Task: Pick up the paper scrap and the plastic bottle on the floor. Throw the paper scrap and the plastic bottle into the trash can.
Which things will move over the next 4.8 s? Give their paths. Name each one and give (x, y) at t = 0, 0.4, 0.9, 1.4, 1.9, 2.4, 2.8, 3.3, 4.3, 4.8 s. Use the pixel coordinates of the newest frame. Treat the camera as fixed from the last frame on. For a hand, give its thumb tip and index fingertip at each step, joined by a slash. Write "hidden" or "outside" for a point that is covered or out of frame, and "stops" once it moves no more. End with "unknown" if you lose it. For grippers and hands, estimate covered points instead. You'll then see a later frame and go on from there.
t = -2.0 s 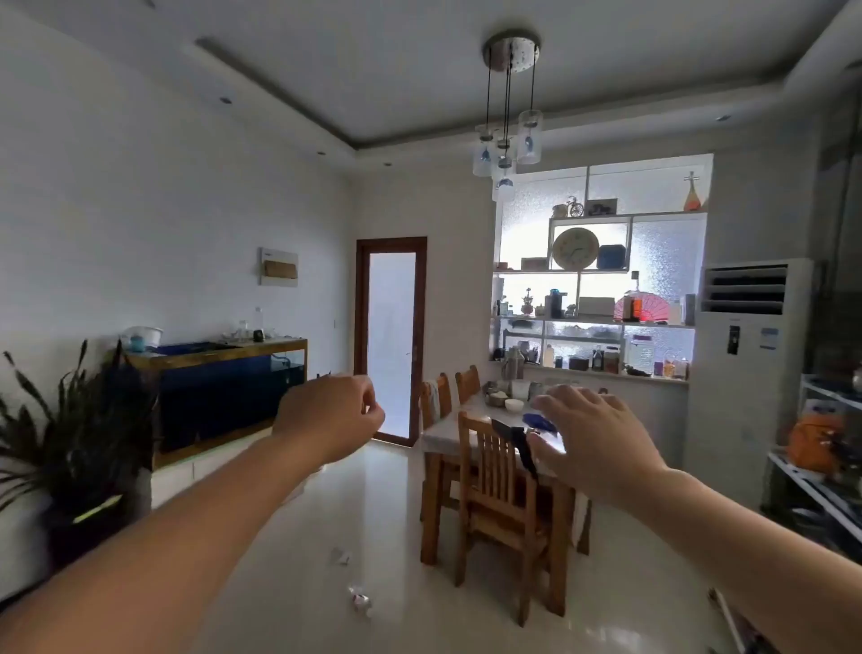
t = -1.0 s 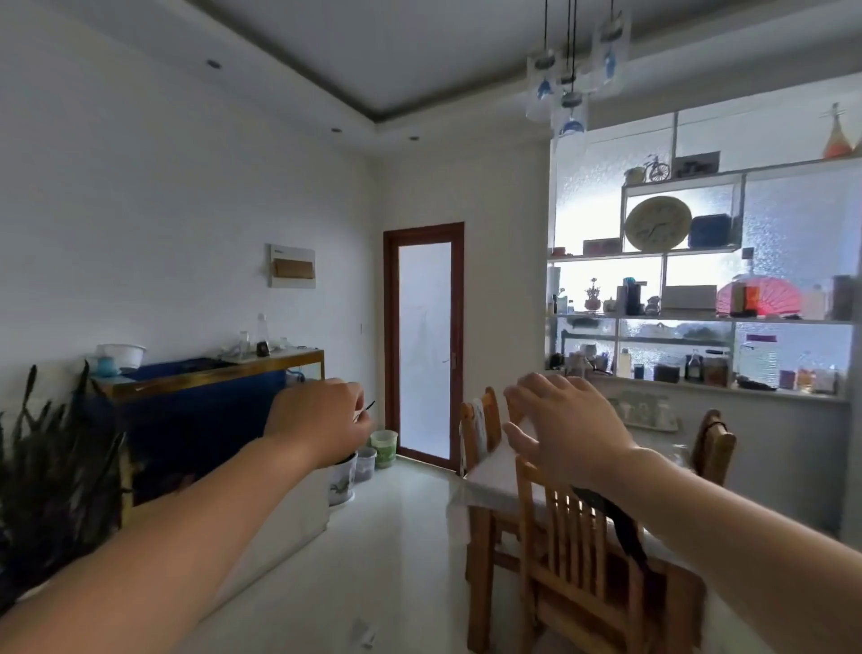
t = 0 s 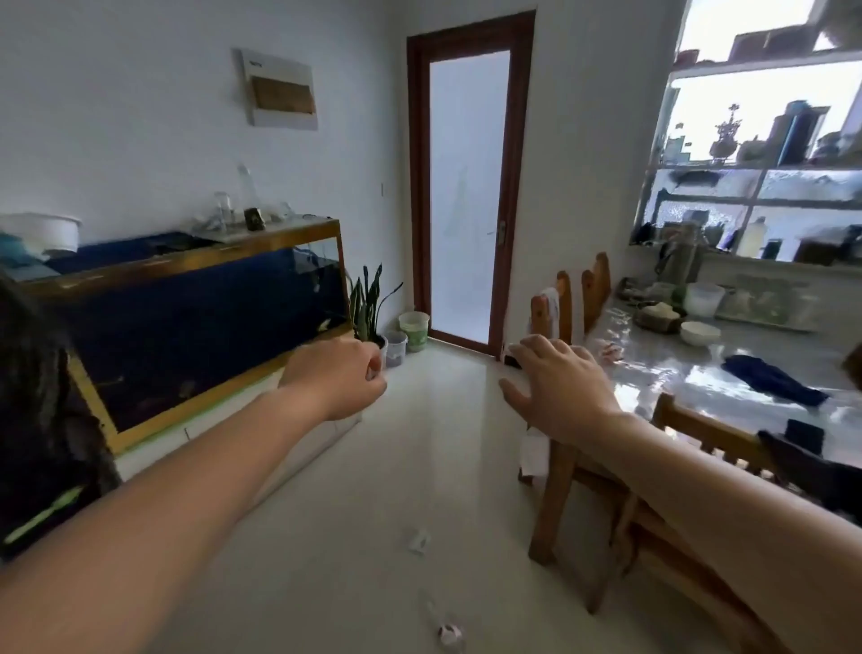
white printed paper scrap: (419, 541) (419, 541) (419, 541) (419, 541) (419, 541) (419, 541) (419, 541) (413, 546) (403, 356) (386, 291)
clear plastic bottle with red label: (444, 626) (444, 626) (444, 626) (444, 626) (444, 626) (444, 626) (443, 619) (442, 622) (449, 369) (427, 286)
left hand: (385, 363)/(380, 363) (398, 381)/(394, 376) (409, 383)/(408, 384) (408, 381)/(410, 384) (424, 425)/(425, 428) (414, 512)/(416, 509) (414, 537)/(418, 524) (409, 533)/(414, 523) (395, 348)/(395, 347) (374, 289)/(374, 291)
right hand: (494, 376)/(506, 343) (464, 404)/(479, 380) (461, 399)/(472, 387) (441, 398)/(455, 398) (452, 464)/(467, 468) (445, 572)/(459, 576) (442, 608)/(461, 607) (445, 609)/(456, 609) (445, 363)/(449, 364) (427, 283)/(430, 283)

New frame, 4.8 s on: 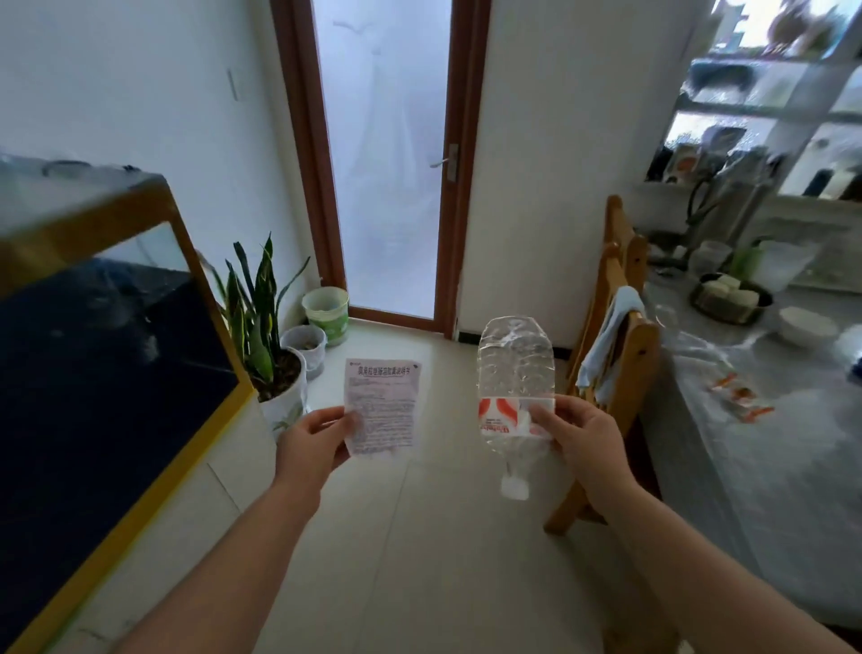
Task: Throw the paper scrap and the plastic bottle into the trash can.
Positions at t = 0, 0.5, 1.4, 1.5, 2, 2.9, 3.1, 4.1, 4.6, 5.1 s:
white printed paper scrap: (381, 406) (419, 291) (358, 227) (355, 225) (352, 215) (321, 241) (323, 254) (323, 300) (309, 313) (296, 322)
clear plastic bottle with red label: (516, 401) (510, 298) (413, 225) (410, 223) (396, 212) (348, 237) (350, 253) (327, 308) stops
left hand: (357, 419)/(351, 412) (408, 289)/(405, 290) (353, 216)/(351, 218) (350, 213)/(348, 216) (354, 201)/(354, 200) (318, 224)/(318, 224) (318, 236)/(317, 237) (316, 282)/(317, 284) (306, 296)/(307, 294) (303, 296)/(296, 306)
right hand: (534, 408)/(534, 399) (524, 286)/(526, 281) (416, 201)/(416, 201) (411, 196)/(411, 197) (402, 184)/(401, 182) (345, 202)/(344, 203) (343, 217)/(341, 215) (318, 259)/(321, 263) stops

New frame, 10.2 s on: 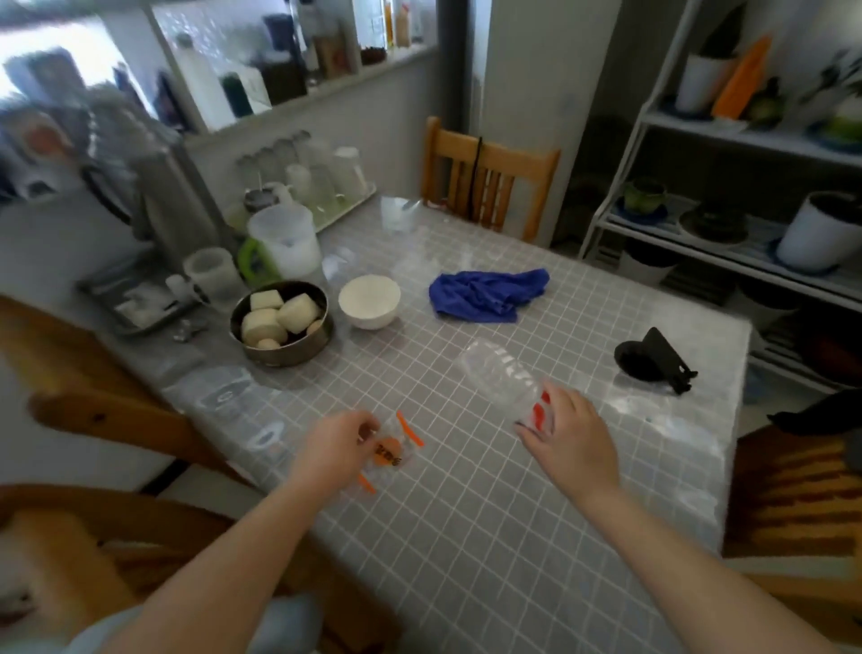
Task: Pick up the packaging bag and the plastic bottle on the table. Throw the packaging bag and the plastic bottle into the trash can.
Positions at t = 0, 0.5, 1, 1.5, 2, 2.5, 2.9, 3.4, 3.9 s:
orange and clear packaging bag: (388, 452) outside hidden hidden hidden hidden outside outside outside
clear plastic bottle with red label: (512, 386) (113, 338) outside hidden hidden outside outside outside outside
left hand: (380, 434)/(381, 424) outside unknown
right hand: (515, 425)/(540, 380) (134, 396)/(177, 320) outside unknown

